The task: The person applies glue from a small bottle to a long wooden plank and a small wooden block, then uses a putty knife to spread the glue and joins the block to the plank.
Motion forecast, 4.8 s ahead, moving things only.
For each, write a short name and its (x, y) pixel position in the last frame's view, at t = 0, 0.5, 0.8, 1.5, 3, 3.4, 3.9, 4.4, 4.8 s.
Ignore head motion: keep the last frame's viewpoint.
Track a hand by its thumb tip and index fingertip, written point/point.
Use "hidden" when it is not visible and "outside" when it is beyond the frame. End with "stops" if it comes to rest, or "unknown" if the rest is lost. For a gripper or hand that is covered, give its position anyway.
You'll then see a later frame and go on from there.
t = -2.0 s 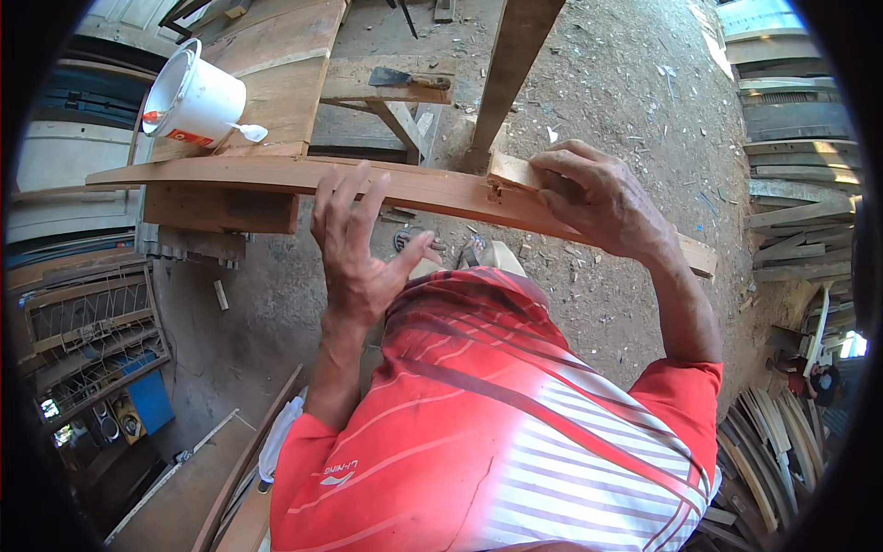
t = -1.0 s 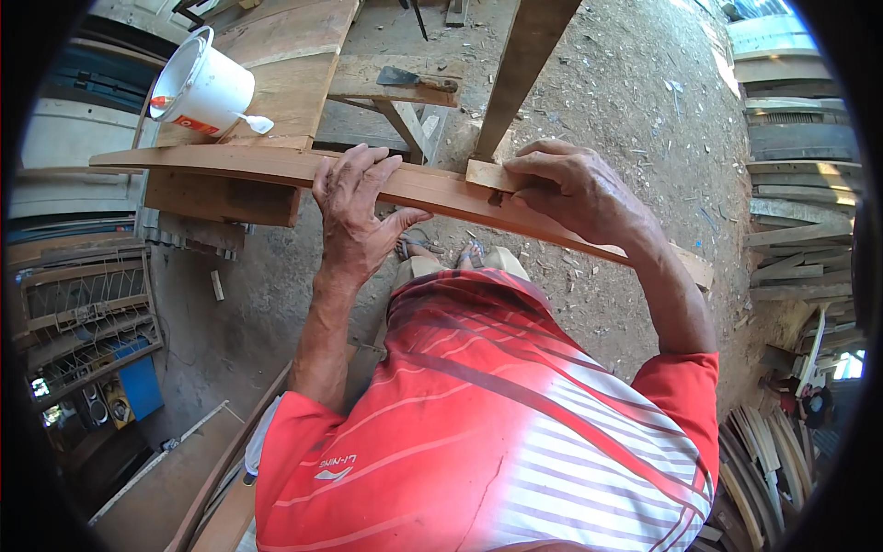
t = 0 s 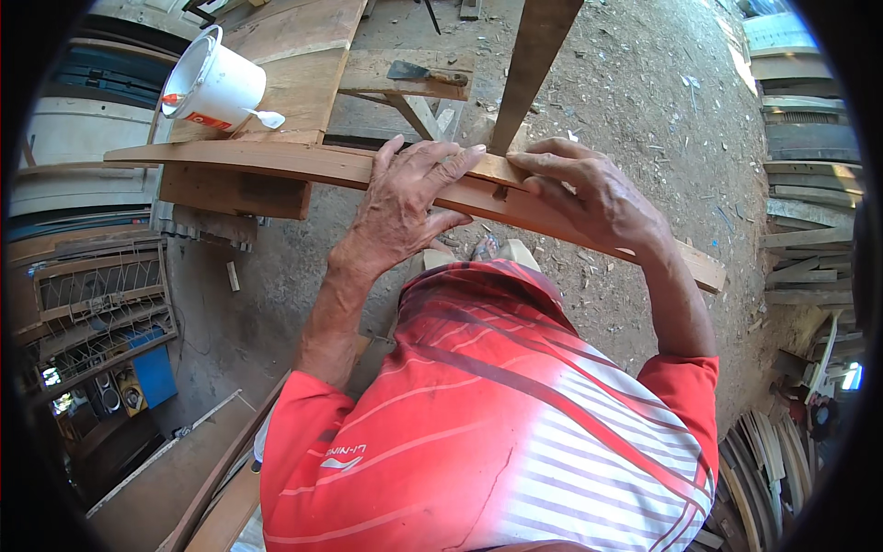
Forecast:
long wooden plank: (414, 178) (409, 176) (407, 177) (326, 163) (333, 182) (332, 189) (325, 184) (327, 178) (338, 181)
small wooden block: (499, 170) (494, 170) (495, 173) (500, 172) (620, 248) (614, 238) (596, 230) (608, 230) (627, 242)
left hand: (462, 224)/(480, 149) (466, 225)/(474, 151) (464, 225)/(474, 151) (476, 213)/(489, 159) (598, 239)/(609, 221) (585, 229)/(596, 209) (571, 228)/(579, 213) (579, 223)/(586, 204) (594, 232)/(605, 211)
right hand: (536, 188)/(518, 157) (532, 206)/(518, 158) (536, 231)/(525, 162) (544, 231)/(533, 158) (242, 78)/(249, 76) (228, 91)/(241, 85) (231, 89)/(239, 88) (237, 85)/(246, 78) (240, 89)/(250, 84)

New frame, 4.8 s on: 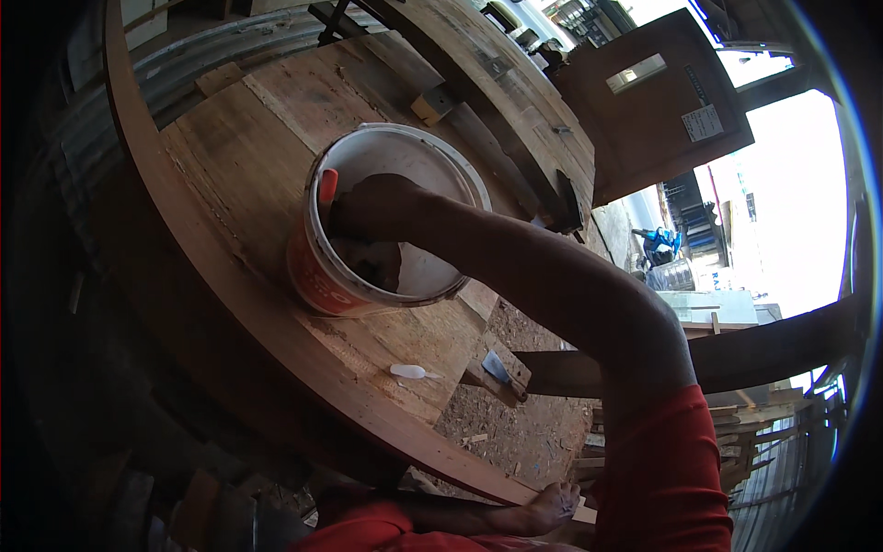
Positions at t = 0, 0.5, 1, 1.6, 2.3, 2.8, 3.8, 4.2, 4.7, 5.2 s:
long wooden plank: (297, 356) (306, 363) (306, 358) (439, 460) (522, 493) (545, 502) (527, 497) (522, 496) (531, 496) (531, 496)
small wooden block: (582, 513) (590, 514) (588, 513) (571, 493) (563, 492) (564, 492) (555, 488) (553, 488) (558, 473) (557, 470)
left hand: (563, 508)/(568, 496) (569, 509)/(574, 498) (582, 507)/(591, 495) (541, 506)/(556, 487) (528, 513)/(566, 484) (527, 515)/(570, 484) (553, 493)/(547, 479) (554, 493)/(541, 481) (565, 471)/(544, 477) (566, 466)/(547, 471)
right hand: (347, 231)/(354, 230) (339, 234)/(345, 231) (338, 226)/(348, 226) (619, 357)/(618, 342) (571, 518)/(574, 515) (567, 514)/(570, 512) (553, 528)/(560, 526) (553, 530)/(559, 529) (558, 529)/(562, 529) (561, 533)/(566, 533)

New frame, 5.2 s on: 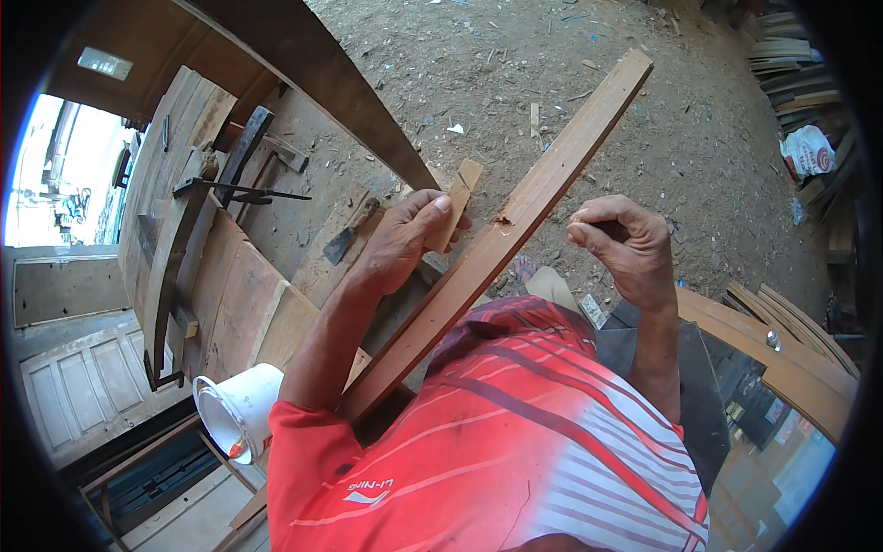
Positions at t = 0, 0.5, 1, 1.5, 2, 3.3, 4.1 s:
long wooden plank: (453, 294) (454, 296) (458, 301) (463, 299) (474, 283) (488, 255) (492, 258)
small wooden block: (455, 201) (476, 208) (486, 216) (490, 216) (494, 203) (504, 199) (506, 200)
left hand: (442, 198)/(462, 207) (473, 225)/(469, 211) (481, 244)/(470, 210) (488, 251)/(474, 226) (485, 231)/(478, 210) (504, 261)/(487, 204) (503, 278)/(490, 207)
right hand: (575, 233)/(581, 222) (592, 231)/(598, 221) (580, 233)/(585, 226) (581, 232)/(586, 220) (553, 218)/(554, 212) (526, 225)/(530, 218) (527, 225)/(529, 217)

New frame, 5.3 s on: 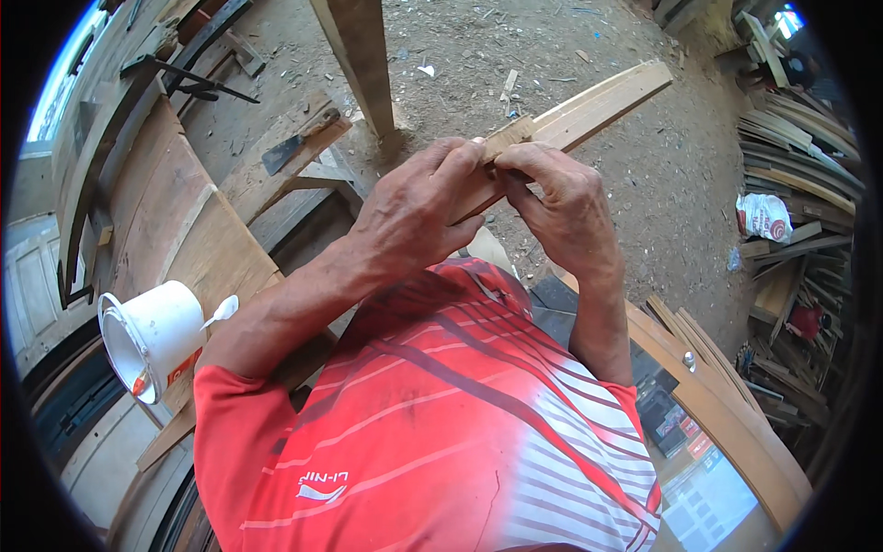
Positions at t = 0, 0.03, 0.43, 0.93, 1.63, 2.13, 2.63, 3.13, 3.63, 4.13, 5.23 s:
long wooden plank: (472, 201) (471, 201) (468, 201) (471, 202) (473, 202) (468, 199) (231, 381) (221, 392) (464, 197) (471, 197) (477, 195)
left hand: (474, 219)/(481, 146) (474, 218)/(482, 146) (474, 219)/(479, 147) (474, 216)/(478, 144) (478, 213)/(485, 151) (480, 213)/(489, 149) (497, 206)/(487, 163) (493, 204)/(489, 157) (472, 214)/(474, 144) stops
right hand: (504, 176)/(504, 165) (504, 176)/(504, 165) (505, 175)/(504, 162) (510, 181)/(518, 160) (499, 206)/(499, 170) (498, 199)/(499, 163) (506, 201)/(512, 157) (506, 207)/(517, 164) (486, 210)/(501, 166) (490, 211)/(498, 168) (498, 206)/(502, 165)

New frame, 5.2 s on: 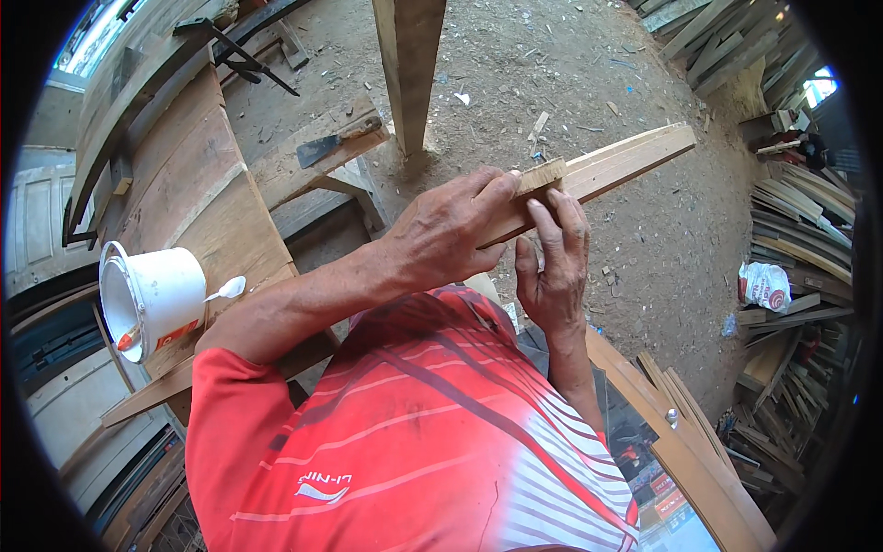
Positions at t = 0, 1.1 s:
long wooden plank: (504, 225) (283, 298)
left hand: (498, 242)/(519, 181) (540, 223)/(563, 182)
right hand: (520, 239)/(532, 201) (366, 129)/(364, 112)

